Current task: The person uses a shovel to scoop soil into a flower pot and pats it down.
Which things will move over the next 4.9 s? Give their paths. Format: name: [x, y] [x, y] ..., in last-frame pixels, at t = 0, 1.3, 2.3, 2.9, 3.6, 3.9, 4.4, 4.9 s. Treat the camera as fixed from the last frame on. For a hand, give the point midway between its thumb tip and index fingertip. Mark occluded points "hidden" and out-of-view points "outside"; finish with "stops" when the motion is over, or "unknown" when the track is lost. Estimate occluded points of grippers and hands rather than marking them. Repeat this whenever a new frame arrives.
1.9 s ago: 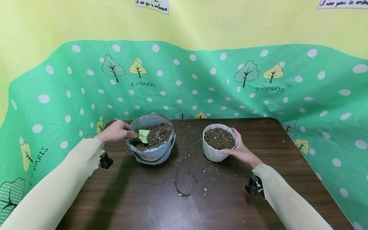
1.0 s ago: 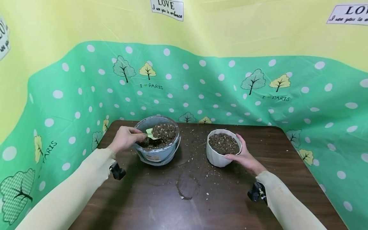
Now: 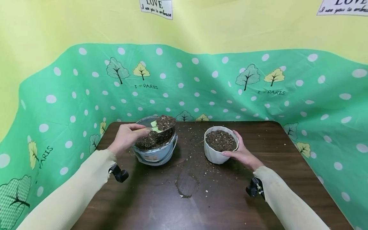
small green shovel with wooden handle: [154, 127] [209, 138] [208, 134] [195, 125] [160, 114] [147, 116] [144, 120] [157, 117]
left hand: [154, 129] [212, 141] [208, 138] [194, 128] [155, 117] [142, 118] [139, 121] [153, 113]

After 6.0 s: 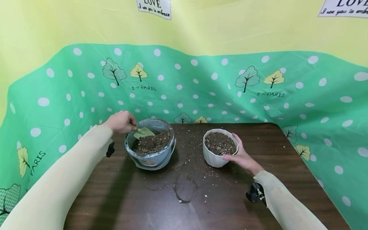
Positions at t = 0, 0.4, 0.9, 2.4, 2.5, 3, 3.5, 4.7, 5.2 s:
small green shovel with wooden handle: [139, 131] [137, 136] [136, 141] [142, 143] [142, 143] [142, 140] [147, 135] [194, 135] [208, 140]
left hand: [140, 129] [135, 134] [133, 141] [141, 147] [141, 146] [141, 144] [145, 139] [194, 138] [209, 144]

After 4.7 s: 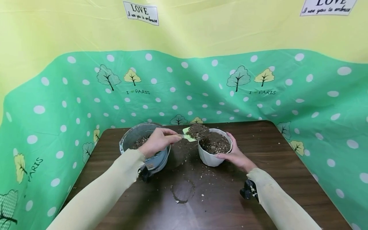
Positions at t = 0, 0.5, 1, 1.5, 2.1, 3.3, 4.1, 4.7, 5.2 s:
small green shovel with wooden handle: [187, 135] [201, 139] [206, 142] [201, 139] [198, 137] [202, 135] [201, 144] [160, 133] [129, 132]
left hand: [186, 138] [202, 143] [209, 144] [203, 141] [200, 141] [202, 138] [204, 148] [160, 134] [128, 132]

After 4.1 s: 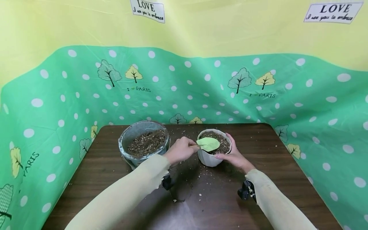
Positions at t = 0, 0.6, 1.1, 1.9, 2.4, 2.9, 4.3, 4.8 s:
small green shovel with wooden handle: [201, 144] [161, 132] [129, 130] [134, 144] [139, 144] [145, 141] [142, 134] [155, 131]
left hand: [204, 148] [161, 133] [128, 130] [134, 145] [139, 146] [144, 144] [138, 139] [152, 136]

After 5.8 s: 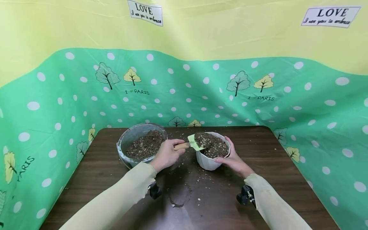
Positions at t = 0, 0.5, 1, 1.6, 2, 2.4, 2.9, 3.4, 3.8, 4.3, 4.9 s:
small green shovel with wooden handle: [193, 142] [193, 144] [192, 143] [190, 141] [191, 140] [191, 136] [195, 137] [202, 143] [203, 139] [202, 142] [199, 142]
left hand: [191, 146] [192, 148] [191, 146] [189, 145] [190, 143] [189, 140] [193, 141] [201, 147] [203, 144] [202, 146] [201, 147]

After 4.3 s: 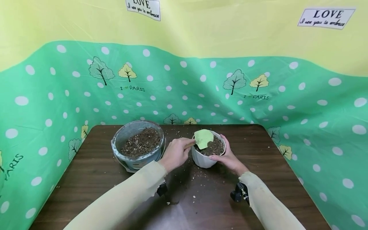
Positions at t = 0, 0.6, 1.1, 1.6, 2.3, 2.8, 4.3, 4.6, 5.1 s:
small green shovel with wooden handle: [198, 140] [196, 140] [195, 136] [157, 122] [145, 122] [141, 124] [129, 141] [130, 145] [134, 145]
left hand: [199, 144] [197, 145] [194, 141] [155, 126] [140, 116] [139, 120] [127, 141] [131, 144] [133, 144]

